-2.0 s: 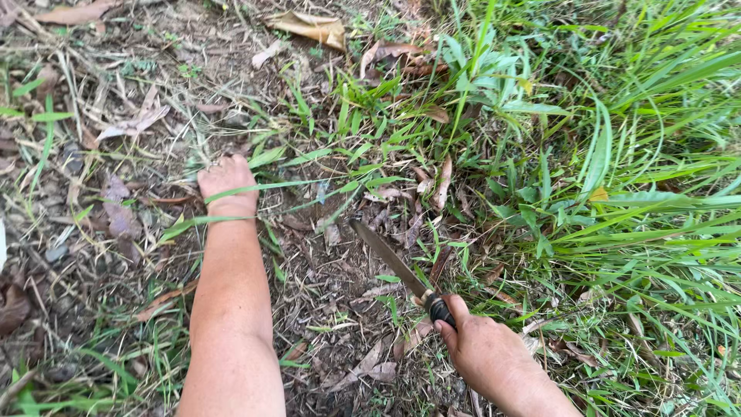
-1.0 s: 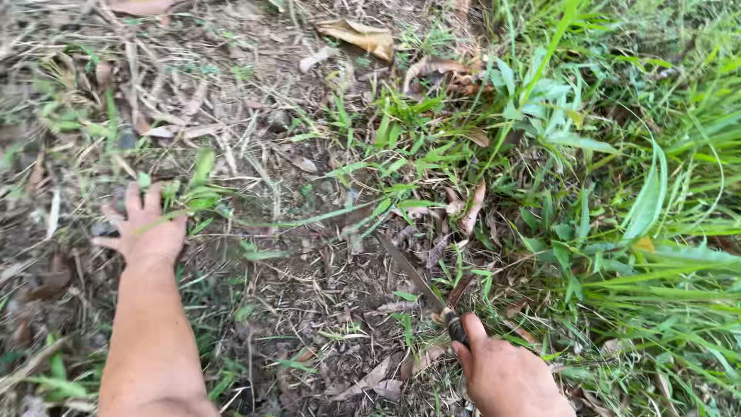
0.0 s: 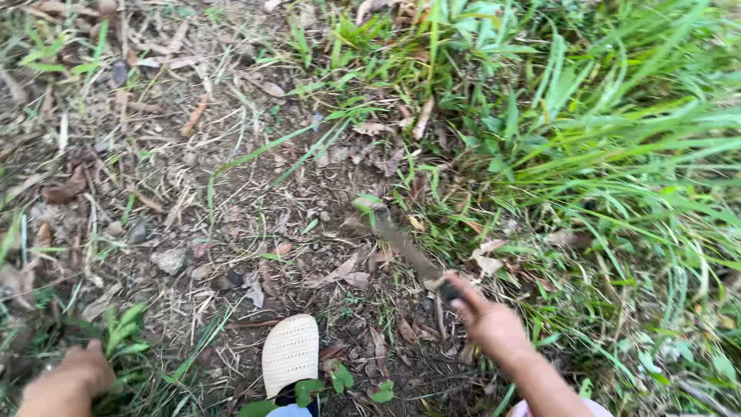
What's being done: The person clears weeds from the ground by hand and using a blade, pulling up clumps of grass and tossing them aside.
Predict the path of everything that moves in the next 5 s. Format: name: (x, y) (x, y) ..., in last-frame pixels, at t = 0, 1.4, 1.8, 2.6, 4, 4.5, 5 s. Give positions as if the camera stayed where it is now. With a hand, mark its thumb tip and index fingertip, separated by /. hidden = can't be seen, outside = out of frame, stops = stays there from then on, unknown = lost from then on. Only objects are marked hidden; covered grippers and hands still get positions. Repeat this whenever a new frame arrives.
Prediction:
machete with black handle: (415, 257) (495, 307) (500, 327) (518, 357) (513, 354) (476, 349) (529, 343)
clump of grass and dry stems: (446, 220) (446, 220) (446, 220) (477, 253) (460, 268) (439, 244) (471, 238)
left hand: (96, 364)/(92, 358) (359, 224)/(359, 221) (321, 209)/(320, 212) (429, 276)/(432, 254) (403, 292)/(416, 270) (406, 239)/(402, 241) (387, 185)/(389, 199)
right hand: (456, 308)/(453, 278) (514, 356)/(516, 327) (516, 364)/(503, 329) (545, 401)/(545, 379) (536, 398)/(530, 376) (499, 390)/(491, 365) (542, 387)/(540, 363)

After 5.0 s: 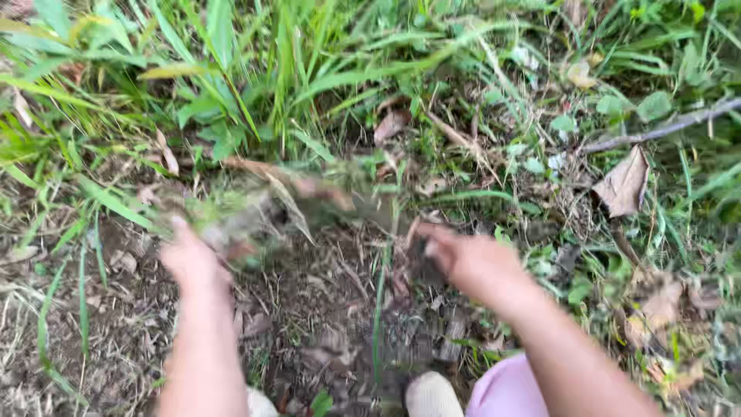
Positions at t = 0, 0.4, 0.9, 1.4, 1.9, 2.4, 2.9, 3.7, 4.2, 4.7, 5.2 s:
machete with black handle: (399, 225) (460, 187) (446, 201) (482, 217) (503, 210) (480, 190) (484, 204) (477, 192) (471, 189) (439, 212) (429, 213)
clump of grass and dry stems: (226, 218) (414, 232) (407, 262) (437, 237) (441, 215) (457, 225) (416, 261) (394, 241) (364, 197) (350, 274) (365, 216)
left hand: (177, 215)/(204, 219) (394, 243)/(392, 216) (367, 282)/(371, 281) (400, 243)/(417, 225) (418, 232)/(408, 204) (420, 243)/(430, 221) (372, 276)/(366, 252) (378, 262)/(367, 247) (353, 196)/(354, 188) (326, 274)/(328, 274) (344, 219)/(361, 200)
right hand: (431, 250)/(423, 229) (500, 230)/(496, 199) (478, 231)/(477, 213) (507, 234)/(518, 229) (534, 226)/(536, 217) (505, 208)/(512, 203) (494, 213)/(504, 208) (486, 212)/(500, 209) (504, 213)/(512, 203) (448, 218)/(452, 201) (459, 228)/(463, 219)

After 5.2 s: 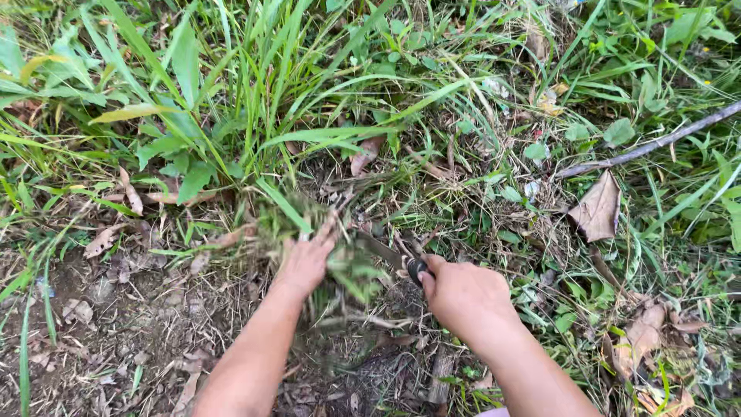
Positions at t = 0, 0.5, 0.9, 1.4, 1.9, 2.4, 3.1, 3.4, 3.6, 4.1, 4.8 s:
machete with black handle: (394, 258) (398, 255) (375, 260) (328, 275) (340, 271) (289, 290) (322, 253) (280, 269) (311, 243) (258, 287) (284, 269)
clump of grass and dry stems: (330, 261) (313, 253) (87, 379) (251, 333) (244, 278) outside (217, 279) (192, 285) (173, 277) (173, 294) (189, 287)
left hand: (316, 256)/(333, 236) (317, 246)/(320, 247) (24, 384)/(29, 380) (235, 315)/(251, 299) (253, 256)/(256, 257) outside (194, 270)/(189, 264) (186, 295)/(183, 288) (173, 296)/(168, 287) (177, 323)/(167, 321) (198, 296)/(166, 285)
right hand: (423, 274)/(429, 262) (421, 275)/(430, 262) (425, 279)/(424, 258) (369, 286)/(373, 276) (374, 281)/(378, 268) (330, 282)/(331, 283) (376, 243)/(368, 244) (323, 266)/(318, 260) (360, 245)/(356, 244) (281, 292)/(284, 273) (320, 262)/(318, 256)

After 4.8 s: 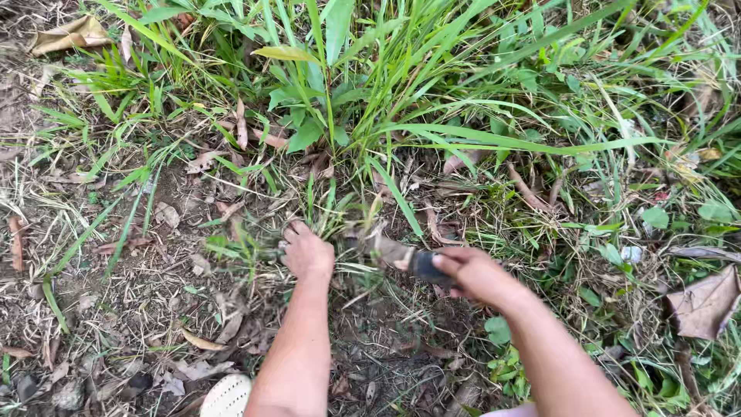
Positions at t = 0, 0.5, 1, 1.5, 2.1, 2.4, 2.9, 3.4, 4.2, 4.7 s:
machete with black handle: (399, 255) (383, 264) (400, 239) (402, 238) (427, 236) (438, 239) (418, 250) (429, 253) (696, 404) outside
clump of grass and dry stems: (310, 237) (317, 258) (303, 261) (307, 218) (174, 271) (332, 217) (298, 221) (255, 215) outside (624, 205)
left hand: (315, 249)/(295, 229) (300, 256)/(295, 256) (299, 272)/(311, 248) (320, 203)/(319, 205) (166, 284)/(150, 266) (347, 227)/(310, 205) (300, 226)/(299, 225) (212, 213)/(242, 197) outside (576, 179)/(620, 164)
right hand: (437, 262)/(432, 256) (420, 272)/(421, 262) (439, 255)/(442, 249) (434, 253)/(443, 250) (483, 241)/(477, 243) (469, 250)/(470, 245) (464, 256)/(456, 259) (476, 260)/(481, 252) outside outside

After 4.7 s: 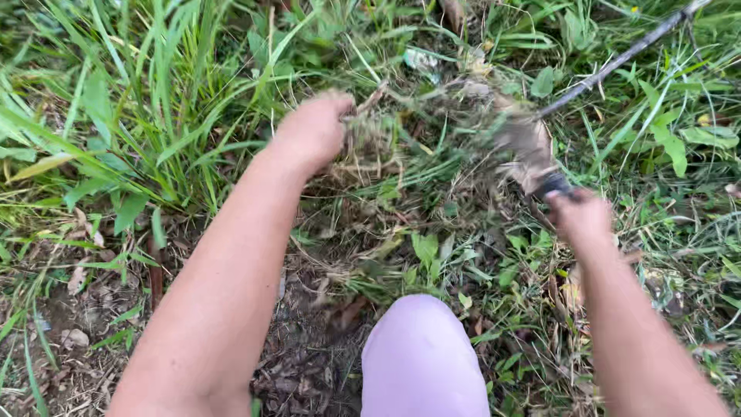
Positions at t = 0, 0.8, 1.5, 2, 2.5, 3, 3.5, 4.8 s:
machete with black handle: (535, 168) (520, 139) (474, 248) (484, 271) (495, 297) (422, 273) (422, 271) (409, 289)
tangle of cut grass and dead leaves: (457, 145) (429, 110) (493, 107) stops
handful of dry weeds and leaves: hidden hidden hidden hidden hidden (411, 197) (392, 195) (382, 183)
left hand: (335, 118)/(359, 89) (238, 252)/(242, 248) (397, 226)/(401, 212) (371, 227)/(370, 230) (303, 215)/(302, 196) (403, 231)/(416, 221) (394, 222)/(388, 223) (372, 198)/(369, 199)
right hand: (548, 196)/(556, 200) (537, 164)/(551, 148) (496, 279)/(512, 272) (464, 298)/(471, 274) (519, 349)/(532, 324) (437, 316)/(443, 298) (436, 315)/(440, 292) (417, 340)/(428, 321)

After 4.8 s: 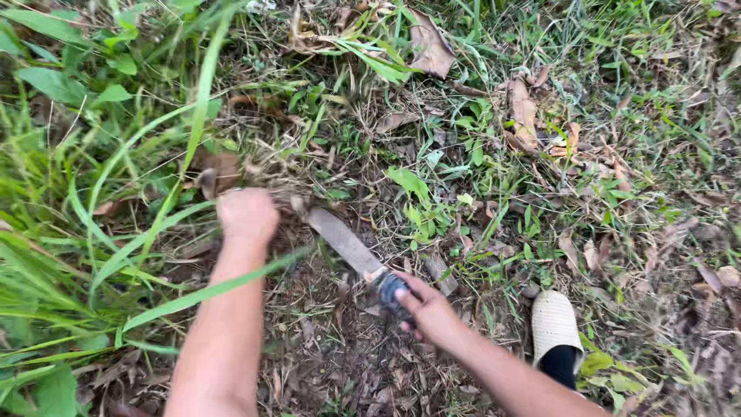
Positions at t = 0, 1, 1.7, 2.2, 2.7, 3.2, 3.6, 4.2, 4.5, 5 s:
machete with black handle: (362, 262) (352, 294) (323, 248) (322, 272) (356, 269) (318, 237) (327, 221) (361, 254) (370, 235) (302, 243)
handful of dry weeds and leaves: (261, 185) (292, 148) (84, 233) (242, 171) (234, 187) (238, 194) (122, 224) (247, 162) (239, 178) (120, 229)
left hand: (262, 206)/(259, 209) (304, 175)/(286, 157) (112, 251)/(35, 228) (261, 180)/(246, 168) (240, 200)/(234, 193) (248, 201)/(236, 197) (146, 238)/(141, 232) (268, 169)/(248, 147) (257, 185)/(253, 188) (134, 249)/(105, 243)
right hand: (402, 297)/(397, 274) (386, 335)/(382, 314) (353, 269)/(344, 257) (357, 308)/(353, 286) (402, 302)/(395, 281) (347, 270)/(349, 246) (370, 251)/(363, 236) (407, 289)/(399, 271) (412, 275)/(407, 255) (345, 274)/(340, 256)

